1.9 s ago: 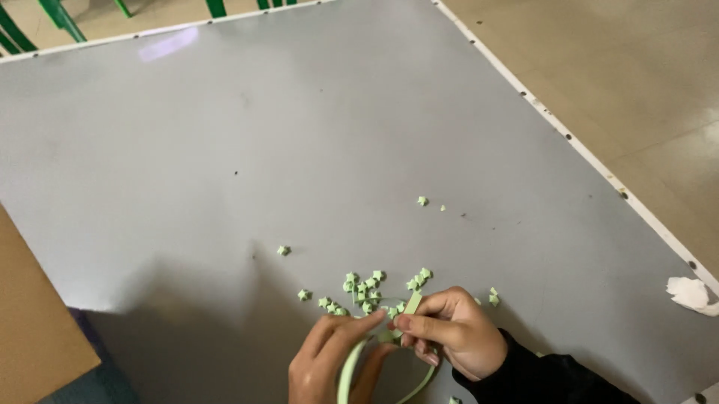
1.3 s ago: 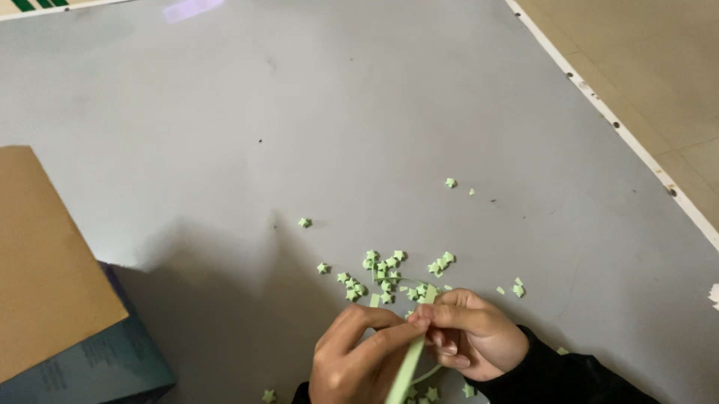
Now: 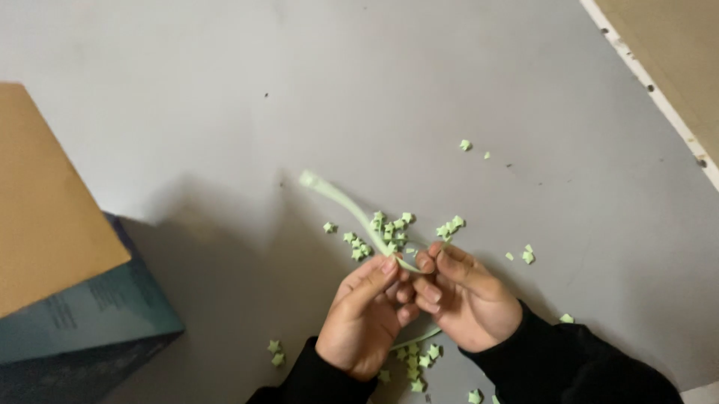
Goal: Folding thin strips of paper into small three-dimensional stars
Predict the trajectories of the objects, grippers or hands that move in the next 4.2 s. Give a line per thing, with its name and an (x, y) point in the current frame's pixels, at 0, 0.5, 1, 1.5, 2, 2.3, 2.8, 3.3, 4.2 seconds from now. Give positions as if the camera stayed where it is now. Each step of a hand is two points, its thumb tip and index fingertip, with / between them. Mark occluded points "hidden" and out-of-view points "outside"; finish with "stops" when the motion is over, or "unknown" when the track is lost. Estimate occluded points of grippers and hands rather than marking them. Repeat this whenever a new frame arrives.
light green paper strip: (365, 222) (415, 242) (440, 255) (441, 255) (438, 253) (443, 249) (456, 240) (470, 238) (464, 235)
left hand: (393, 265)/(399, 273) (396, 276)/(397, 289) (403, 282)/(397, 297) (411, 278)/(408, 284) (398, 263)/(397, 267) (397, 265)/(389, 261) (404, 274)/(403, 284) (410, 273)/(410, 284) (418, 287)/(411, 295)
right hand: (441, 259)/(434, 256) (420, 280)/(414, 266) (415, 285)/(418, 288) (416, 290)/(416, 290) (419, 280)/(419, 281) (424, 277)/(421, 278) (424, 281)/(423, 277) (422, 280)/(419, 276) (425, 280)/(424, 283)

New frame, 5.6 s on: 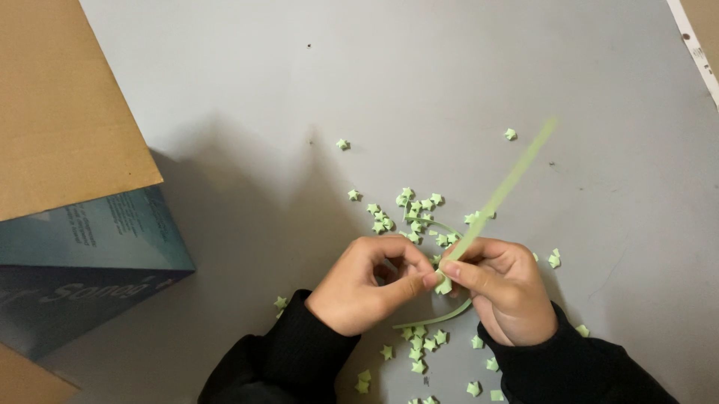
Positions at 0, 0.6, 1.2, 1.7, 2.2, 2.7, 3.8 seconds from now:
light green paper strip: (486, 213) (475, 211) (474, 213) (408, 207) (402, 211) (409, 211) (419, 211)
left hand: (439, 275)/(427, 285) (442, 274)/(430, 286) (450, 286)/(441, 295) (429, 252)/(423, 255) (420, 238)/(415, 251) (422, 263)/(434, 230) (415, 267)/(425, 235)
right hand: (449, 266)/(446, 266) (447, 267)/(451, 269) (448, 263)/(457, 268) (439, 264)/(436, 253) (437, 265)/(429, 253) (436, 264)/(430, 249) (438, 262)/(434, 248)

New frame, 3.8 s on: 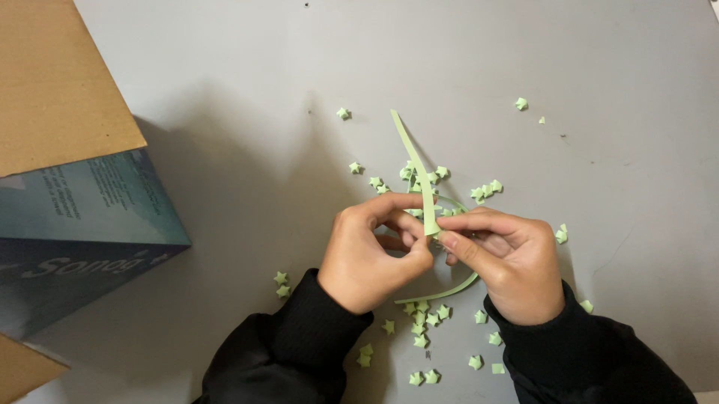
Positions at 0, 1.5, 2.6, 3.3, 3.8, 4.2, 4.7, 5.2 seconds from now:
light green paper strip: (425, 185) (413, 184) (405, 174) (424, 175) (422, 183) (414, 180) stops
left hand: (420, 243)/(430, 210) (424, 215)/(426, 236) (428, 214)/(425, 228) (429, 236)/(429, 238) (428, 240)/(430, 240) (432, 217)/(430, 224) (428, 212)/(425, 224) (427, 210)/(424, 225)
right hand: (443, 239)/(439, 223) (437, 245)/(427, 240) (440, 242)/(435, 231) (444, 235)/(443, 224) (442, 238)/(442, 227) (443, 239)/(440, 230) stops

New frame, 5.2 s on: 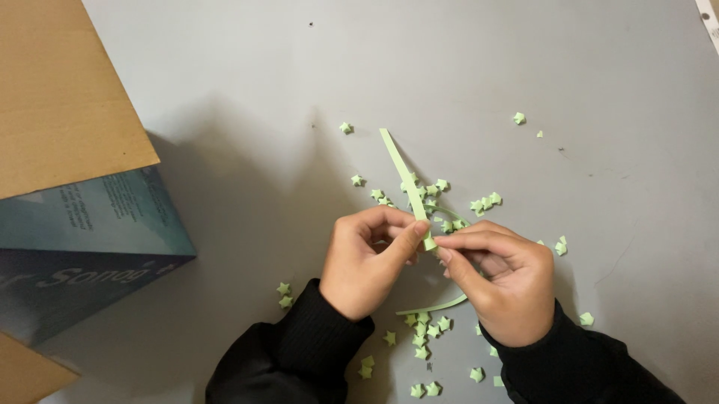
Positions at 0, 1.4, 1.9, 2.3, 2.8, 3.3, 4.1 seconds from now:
left hand: (427, 223)/(424, 237) (429, 246)/(433, 219) (426, 252)/(428, 222) (426, 251)/(427, 219) (422, 249)/(427, 216) (432, 249)/(434, 220) (425, 223)/(429, 232)

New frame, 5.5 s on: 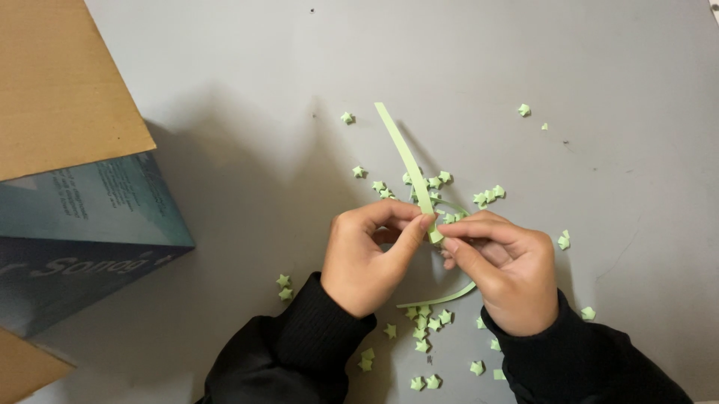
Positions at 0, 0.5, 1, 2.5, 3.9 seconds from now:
light green paper strip: (417, 180) (413, 181) (410, 190) (409, 197) (427, 242)
left hand: (430, 219)/(431, 225) (429, 215)/(428, 225) (433, 219)/(428, 229) (443, 238)/(452, 230) (444, 248)/(453, 245)
right hand: (445, 243)/(441, 235) (445, 240)/(444, 228) (445, 243)/(439, 235) (455, 249)/(448, 229) (486, 245)/(446, 256)

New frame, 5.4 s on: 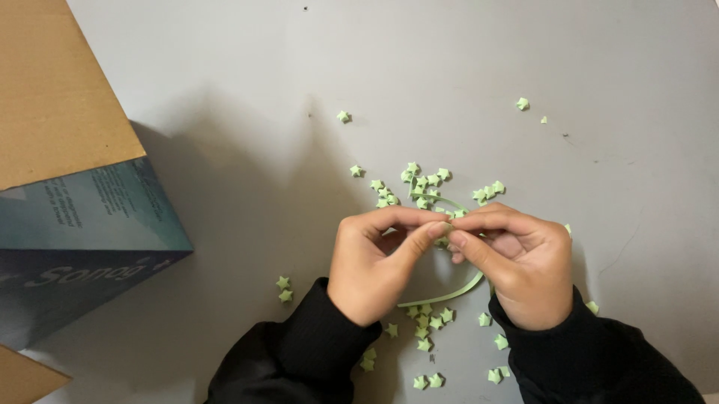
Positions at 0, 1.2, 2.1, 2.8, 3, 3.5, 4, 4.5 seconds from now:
light green paper strip: (447, 232) (456, 242) (459, 244) (451, 238) (453, 245) (454, 237) (452, 238) (471, 232)
left hand: (443, 226)/(446, 222) (446, 242)/(449, 246) (446, 237)/(455, 248) (441, 231)/(445, 229) (445, 236)/(455, 237) (438, 225)/(450, 225) (438, 226)/(449, 227) (446, 234)/(455, 226)
right hand: (453, 237)/(453, 228) (450, 259)/(462, 236) (459, 244)/(468, 232) (460, 241)/(462, 221) (460, 250)/(466, 228) (456, 241)/(462, 220) (456, 242)/(459, 221) (461, 237)/(469, 221)

